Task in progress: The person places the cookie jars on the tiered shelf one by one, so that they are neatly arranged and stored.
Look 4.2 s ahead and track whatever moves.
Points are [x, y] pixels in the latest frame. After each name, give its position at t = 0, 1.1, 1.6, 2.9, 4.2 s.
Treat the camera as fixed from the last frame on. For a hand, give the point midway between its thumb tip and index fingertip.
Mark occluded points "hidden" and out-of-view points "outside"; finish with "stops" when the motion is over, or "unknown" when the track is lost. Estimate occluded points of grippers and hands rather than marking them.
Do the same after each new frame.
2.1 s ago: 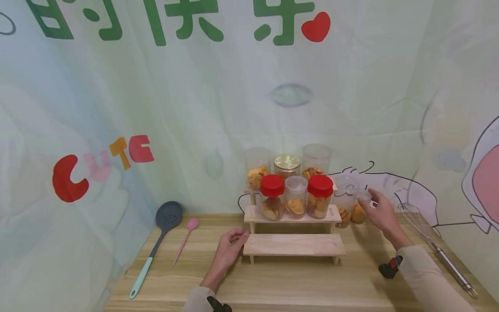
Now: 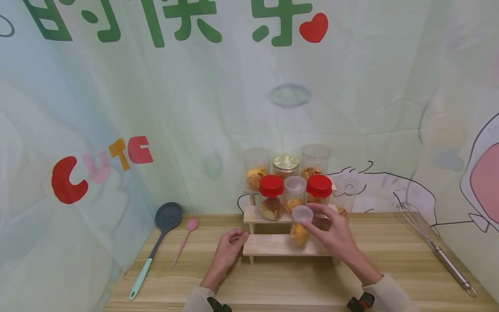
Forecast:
small clear cookie jar with translucent lid: [300, 227] [284, 229] stops
tall clear jar of chocolate chip cookies: [344, 199] [344, 199] [344, 199] [344, 201] [358, 213]
right hand: [293, 213] [276, 217] [302, 217] [336, 189] [353, 198]

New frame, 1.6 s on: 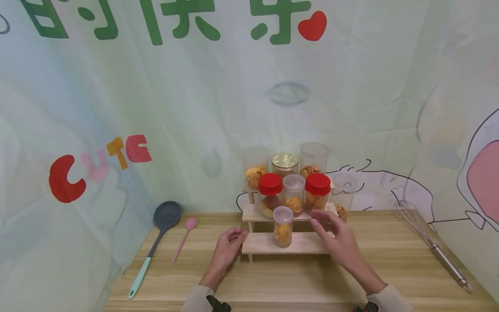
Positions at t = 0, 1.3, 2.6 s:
tall clear jar of chocolate chip cookies: [342, 198] [342, 199] [356, 211]
right hand: [301, 216] [335, 187] [352, 196]

